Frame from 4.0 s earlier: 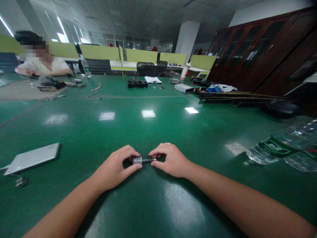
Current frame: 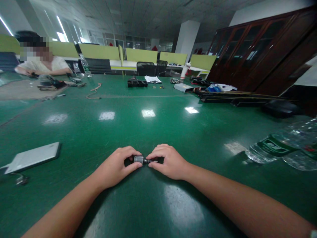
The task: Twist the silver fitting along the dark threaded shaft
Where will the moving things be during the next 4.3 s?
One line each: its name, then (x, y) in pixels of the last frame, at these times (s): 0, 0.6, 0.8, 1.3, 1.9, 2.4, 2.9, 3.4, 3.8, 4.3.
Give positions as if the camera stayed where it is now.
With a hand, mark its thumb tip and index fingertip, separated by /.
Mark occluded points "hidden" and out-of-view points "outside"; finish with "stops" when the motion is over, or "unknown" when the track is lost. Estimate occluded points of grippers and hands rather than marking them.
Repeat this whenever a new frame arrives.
silver fitting with dark shaft: (141, 159) (140, 159) (141, 159) (137, 152) (139, 156) (140, 158) (141, 161) stops
small black coil spring: (151, 161) (150, 161) (150, 161) (161, 148) (155, 153) (152, 157) (151, 161) stops
left hand: (141, 164)/(143, 159) (141, 164)/(143, 159) (141, 164)/(143, 158) (138, 155)/(138, 152) (139, 160)/(139, 155) (140, 162)/(141, 157) (141, 167)/(142, 160) stops
right hand: (149, 165)/(145, 162) (149, 167)/(148, 161) (149, 166)/(149, 160) (158, 151)/(157, 151) (153, 157)/(149, 152) (151, 161)/(148, 156) (148, 166)/(145, 161) stops

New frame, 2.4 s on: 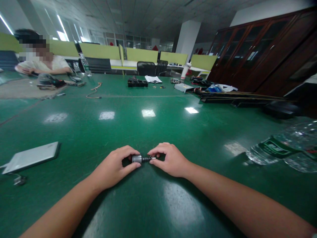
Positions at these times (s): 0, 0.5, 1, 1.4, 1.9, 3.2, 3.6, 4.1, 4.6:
small black coil spring: (152, 158) (150, 162) (151, 162) (151, 163) (151, 163) (150, 163) (150, 163) (155, 159) (158, 154)
right hand: (150, 162)/(147, 157) (148, 167)/(145, 162) (148, 168)/(146, 163) (149, 168)/(146, 163) (150, 168)/(147, 163) (148, 169)/(149, 163) (149, 168)/(149, 163) (153, 162)/(153, 160) (155, 158)/(154, 156)

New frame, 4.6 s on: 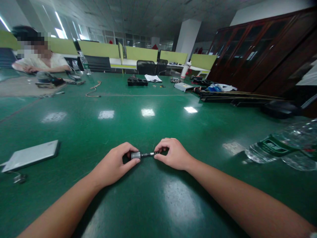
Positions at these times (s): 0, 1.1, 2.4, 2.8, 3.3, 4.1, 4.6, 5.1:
small black coil spring: (159, 153) (152, 161) (151, 161) (151, 160) (154, 159) (160, 151) (157, 154) (151, 159)
left hand: (139, 160)/(139, 155) (142, 166)/(142, 160) (142, 167)/(141, 160) (142, 165)/(141, 160) (141, 164)/(141, 159) (138, 157)/(138, 152) (139, 160)/(139, 154) (141, 162)/(143, 157)
right hand: (155, 156)/(155, 154) (149, 166)/(146, 161) (150, 166)/(149, 162) (151, 165)/(150, 162) (152, 163)/(151, 160) (158, 155)/(156, 153) (154, 157)/(152, 155) (150, 164)/(147, 159)

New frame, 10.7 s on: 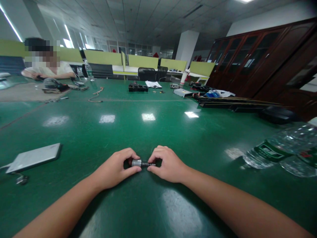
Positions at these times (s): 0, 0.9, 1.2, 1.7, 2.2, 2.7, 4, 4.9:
small black coil spring: (148, 165) (153, 161) (157, 155) (151, 160) (149, 161) (150, 163) (150, 165) (157, 159)
left hand: (140, 168)/(139, 164) (140, 165)/(138, 162) (139, 161)/(137, 159) (140, 164)/(139, 161) (140, 167)/(140, 162) (141, 170)/(141, 163) (141, 169)/(141, 163) (137, 161)/(136, 158)
right hand: (149, 169)/(149, 166) (153, 165)/(151, 163) (156, 158)/(154, 156) (150, 164)/(147, 159) (149, 165)/(146, 161) (148, 168)/(145, 163) (149, 170)/(149, 166) (155, 162)/(155, 160)

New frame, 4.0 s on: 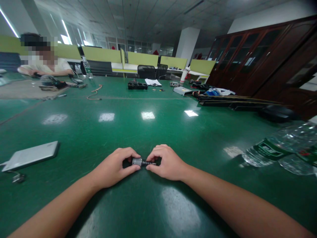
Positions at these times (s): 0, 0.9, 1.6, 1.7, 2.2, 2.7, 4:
silver fitting with dark shaft: (139, 162) (134, 156) (135, 158) (135, 158) (136, 159) stops
small black coil spring: (149, 163) (156, 157) (152, 157) (151, 158) (150, 158) (147, 162) (147, 163)
left hand: (139, 167)/(140, 161) (135, 159)/(135, 156) (136, 161)/(135, 158) (137, 160)/(136, 159) (137, 164)/(137, 159) (137, 169)/(138, 161) (137, 166)/(137, 161)
right hand: (147, 168)/(147, 164) (154, 160)/(154, 158) (148, 162)/(147, 159) (149, 162)/(145, 159) (148, 161)/(146, 159) (146, 167)/(144, 163) (145, 170)/(145, 164)

